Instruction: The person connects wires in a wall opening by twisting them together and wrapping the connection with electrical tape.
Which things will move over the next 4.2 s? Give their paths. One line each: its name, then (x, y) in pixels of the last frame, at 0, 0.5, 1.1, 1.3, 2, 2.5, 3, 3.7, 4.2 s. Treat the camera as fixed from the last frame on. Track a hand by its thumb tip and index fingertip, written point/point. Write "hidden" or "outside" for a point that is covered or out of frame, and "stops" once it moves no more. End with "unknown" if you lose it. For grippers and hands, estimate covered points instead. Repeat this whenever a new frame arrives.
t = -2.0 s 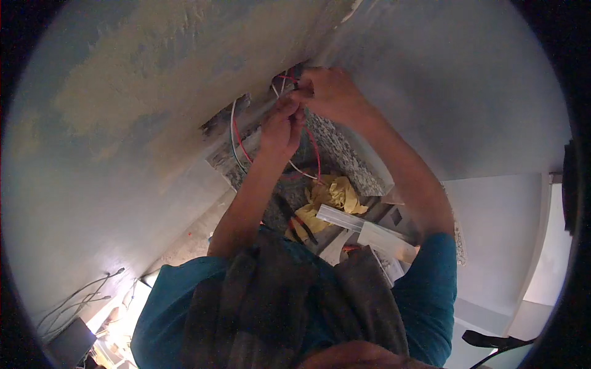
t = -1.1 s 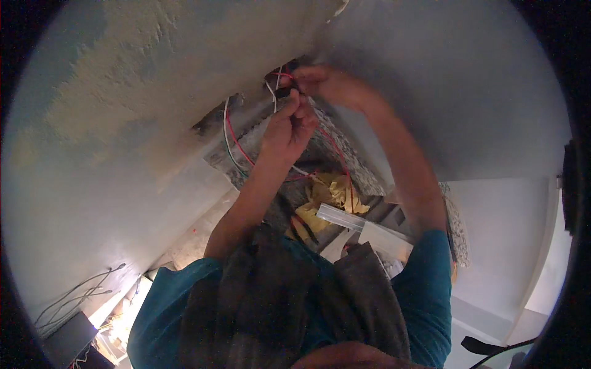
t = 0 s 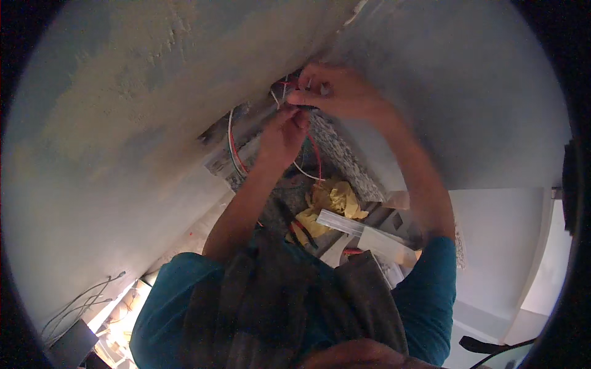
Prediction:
roll of black electrical tape: (309, 103) (300, 100) (291, 97) (290, 98) (283, 99) (312, 89) hidden hidden (287, 100)
red and green wire pair: (316, 149) (318, 149) (325, 154) (332, 156) (318, 151) (314, 152) (298, 147) (320, 152) (335, 156)
left hand: (294, 108)/(297, 101) (296, 97)/(298, 97) (292, 100)/(300, 99) (296, 99)/(305, 99) (291, 112)/(295, 106) (297, 107)/(299, 100) (301, 103)/(302, 94) (299, 91)/(308, 96) (300, 93)/(310, 97)
right hand: (296, 99)/(308, 87) (309, 87)/(314, 79) (297, 95)/(293, 87) (300, 97)/(295, 90) (290, 114)/(290, 95) (295, 98)/(307, 89) (308, 97)/(314, 88) (311, 89)/(306, 84) (307, 91)/(299, 84)

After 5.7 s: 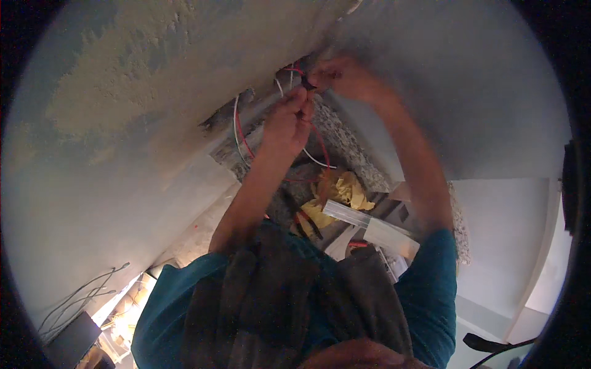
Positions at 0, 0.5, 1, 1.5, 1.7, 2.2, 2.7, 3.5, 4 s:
roll of black electrical tape: hidden (299, 89) (294, 89) (288, 89) (311, 85) (321, 82) (310, 87) (295, 94) (299, 84)
red and green wire pair: (321, 140) (335, 143) (335, 147) (313, 141) (311, 140) (315, 141) (317, 144) (327, 144) (335, 148)
left hand: (303, 92)/(305, 91) (300, 87)/(306, 87) (298, 102)/(302, 93) (292, 99)/(293, 92) (298, 94)/(302, 91) (303, 89)/(306, 87) (294, 91)/(297, 85) (289, 84)/(299, 90) (290, 90)/(302, 91)
right hand: (313, 85)/(310, 81) (312, 88)/(306, 81) (282, 103)/(279, 87) (279, 103)/(280, 79) (296, 77)/(312, 77) (305, 87)/(313, 80) (309, 92)/(306, 92) (304, 96)/(300, 86) (285, 88)/(287, 73)

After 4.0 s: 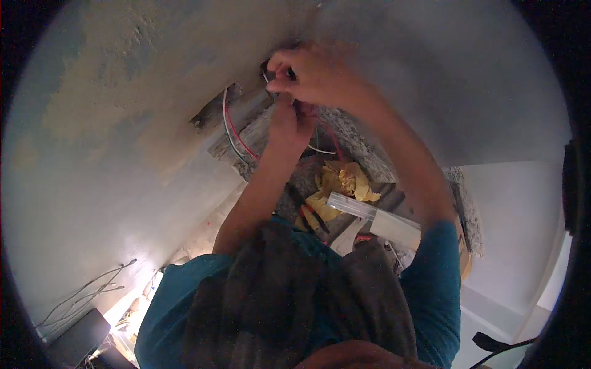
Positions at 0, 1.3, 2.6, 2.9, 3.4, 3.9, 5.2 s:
roll of black electrical tape: (290, 75) (310, 81) (371, 211) (353, 257) hidden hidden hidden
red and green wire pair: (333, 138) (297, 132) (290, 118) (282, 125) (294, 111) (296, 126) (333, 123)
left hand: (284, 82)/(296, 83) (292, 68)/(289, 72) (296, 66)/(289, 65) (267, 61)/(279, 55) (293, 105)/(303, 115) (307, 173)/(311, 174) (248, 159)/(244, 148)
right hand: (276, 80)/(277, 65) (303, 76)/(301, 67) (361, 200)/(363, 194) (346, 250)/(349, 244) (328, 228)/(332, 213) (332, 212)/(337, 198) (289, 57)/(295, 48)

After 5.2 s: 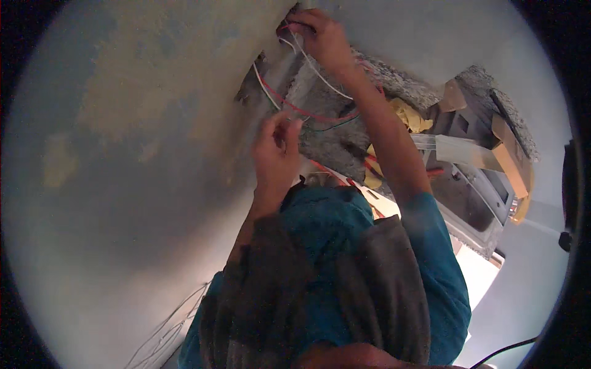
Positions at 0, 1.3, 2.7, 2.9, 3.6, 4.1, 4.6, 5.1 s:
red and green wire pair: (360, 65) (341, 68) (349, 72) (357, 91) (354, 58) (368, 60) (367, 63) (347, 67)
left hand: (301, 125)/(293, 118) (266, 77)/(252, 73) (306, 126)/(298, 110) (312, 129)/(303, 112) (327, 144)/(315, 112) (332, 158)/(326, 122) (335, 179)/(338, 152) (322, 167)/(324, 147)
right hand: (293, 25)/(293, 16) (279, 39)/(273, 30) (311, 42)/(313, 36) (309, 40)/(317, 48) (388, 94)/(376, 96) (414, 106)/(401, 105) (413, 124)/(407, 124) (396, 138)/(396, 135)

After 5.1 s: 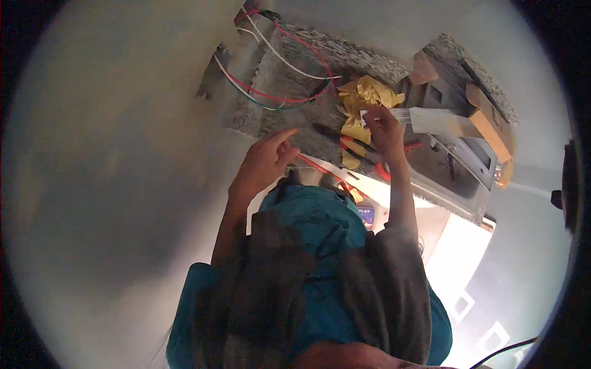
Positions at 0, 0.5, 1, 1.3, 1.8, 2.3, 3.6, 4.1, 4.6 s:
roll of black electrical tape: (378, 136) (378, 136) (378, 133) (379, 144) (390, 126) (388, 129) (393, 122) (388, 114) (386, 125)
left hand: (296, 153)/(295, 133) (281, 188)/(280, 175) (294, 185)/(292, 174) (349, 171)/(348, 153) (384, 144)/(383, 105) (380, 152)/(386, 111) (380, 137)/(394, 107) (381, 123)/(381, 99) (377, 117)/(376, 107)
right hand: (368, 115)/(368, 112) (405, 163)/(403, 158) (370, 147)/(368, 132) (374, 145)/(371, 136) (382, 141)/(393, 132) (383, 146)/(395, 135) (385, 139)/(394, 118) (384, 134)/(392, 109) (381, 142)/(389, 119)

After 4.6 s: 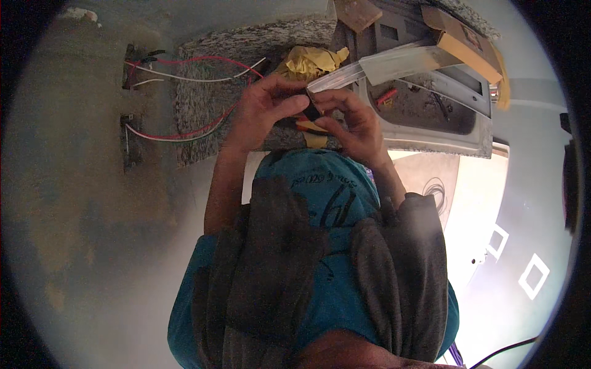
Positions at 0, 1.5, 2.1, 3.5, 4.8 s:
roll of black electrical tape: (310, 107) (312, 118) (313, 145) (331, 113) (302, 53)
red and green wire pair: (217, 59) (217, 59) (217, 59) (204, 59) (212, 59)
left hand: (302, 99)/(301, 85) (302, 112)/(300, 106) (299, 127)/(300, 126) (264, 77)/(266, 72) (289, 48)/(291, 41)
right hand: (318, 124)/(318, 94) (325, 133)/(320, 112) (321, 117)/(300, 124) (333, 104)/(330, 103) (303, 49)/(300, 51)

